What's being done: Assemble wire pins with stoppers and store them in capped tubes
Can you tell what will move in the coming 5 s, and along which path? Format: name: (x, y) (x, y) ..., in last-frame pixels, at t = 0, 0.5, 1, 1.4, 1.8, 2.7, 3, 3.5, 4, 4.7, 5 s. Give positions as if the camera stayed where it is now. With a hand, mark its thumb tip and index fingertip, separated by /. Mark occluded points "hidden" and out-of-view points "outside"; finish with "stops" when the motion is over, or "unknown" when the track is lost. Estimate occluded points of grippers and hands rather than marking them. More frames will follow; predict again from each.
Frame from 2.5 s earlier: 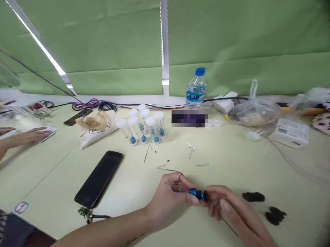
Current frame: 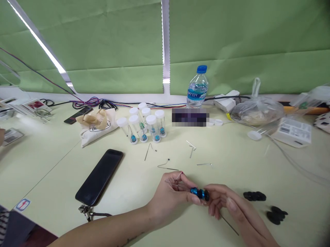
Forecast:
blue and black cylindrical assembly with wire pins: (200, 193) (199, 194) (202, 199) (201, 197) (201, 198) (202, 199) (202, 199) (202, 199) (202, 200) (205, 206) (205, 205)
left hand: (204, 202)/(194, 190) (204, 202)/(194, 190) (208, 211)/(197, 196) (207, 208)/(197, 195) (207, 208)/(197, 195) (208, 210)/(197, 197) (207, 208)/(197, 196) (208, 210)/(197, 196) (208, 210)/(197, 197) (210, 220)/(198, 201) (209, 218)/(196, 199)
right hand: (225, 196)/(206, 193) (226, 195)/(205, 193) (209, 205)/(206, 203) (211, 203)/(205, 196) (209, 203)/(205, 202) (209, 205)/(205, 202) (209, 205)/(205, 198) (209, 205)/(207, 201) (212, 204)/(206, 197) (217, 216)/(210, 210) (215, 212)/(212, 210)

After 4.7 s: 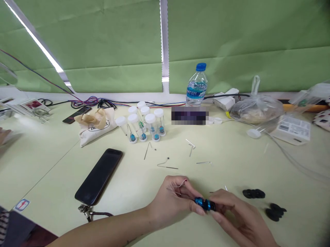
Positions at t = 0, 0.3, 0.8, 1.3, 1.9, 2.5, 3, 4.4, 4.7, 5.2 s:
right hand: (216, 214)/(209, 208) (215, 210)/(211, 208) (214, 211)/(210, 207) (213, 209)/(211, 206) (213, 210)/(211, 204) (215, 211)/(210, 207) (216, 210)/(212, 204) stops

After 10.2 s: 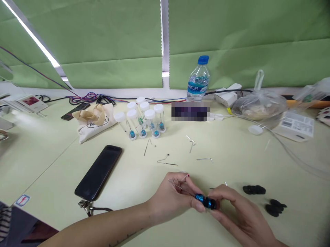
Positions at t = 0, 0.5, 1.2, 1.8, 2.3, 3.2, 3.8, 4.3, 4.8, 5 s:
left hand: (209, 215)/(198, 196) (210, 215)/(200, 197) (207, 202)/(201, 196) (209, 198)/(203, 205) (208, 201)/(203, 197) (206, 200)/(203, 195) (206, 202)/(204, 197) (209, 204)/(205, 198) (208, 204)/(204, 199) (207, 201)/(203, 196)
right hand: (215, 208)/(212, 201) (214, 208)/(211, 198) (218, 207)/(211, 201) (219, 205)/(213, 198) (220, 206)/(211, 208) (216, 205)/(210, 203) (216, 206)/(210, 204) (216, 207)/(210, 210) (217, 207)/(211, 211) (215, 207)/(212, 200)

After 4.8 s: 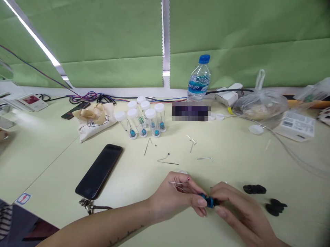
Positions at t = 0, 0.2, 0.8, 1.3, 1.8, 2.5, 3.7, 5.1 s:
right hand: (217, 206)/(212, 210) (216, 206)/(212, 199) (215, 207)/(211, 206) (215, 205)/(211, 204) (212, 203)/(209, 199) (214, 204)/(210, 203) (216, 205)/(211, 208) (214, 204)/(207, 201)

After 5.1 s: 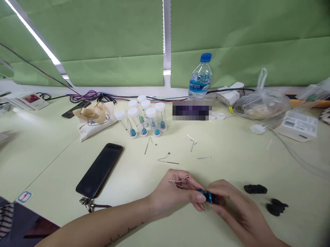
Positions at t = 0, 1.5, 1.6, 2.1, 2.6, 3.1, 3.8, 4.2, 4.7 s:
left hand: (208, 200)/(204, 195) (207, 198)/(203, 193) (208, 199)/(203, 194) (208, 197)/(203, 194) (209, 203)/(205, 197) (209, 199)/(204, 195) (207, 198)/(203, 193) (204, 192)/(199, 187) (208, 197)/(203, 191)
right hand: (214, 203)/(207, 200) (214, 203)/(211, 198) (213, 204)/(209, 198) (214, 204)/(207, 199) (215, 208)/(209, 206) (218, 206)/(212, 206) (215, 199)/(211, 206) (214, 198)/(211, 191) (214, 198)/(212, 200)

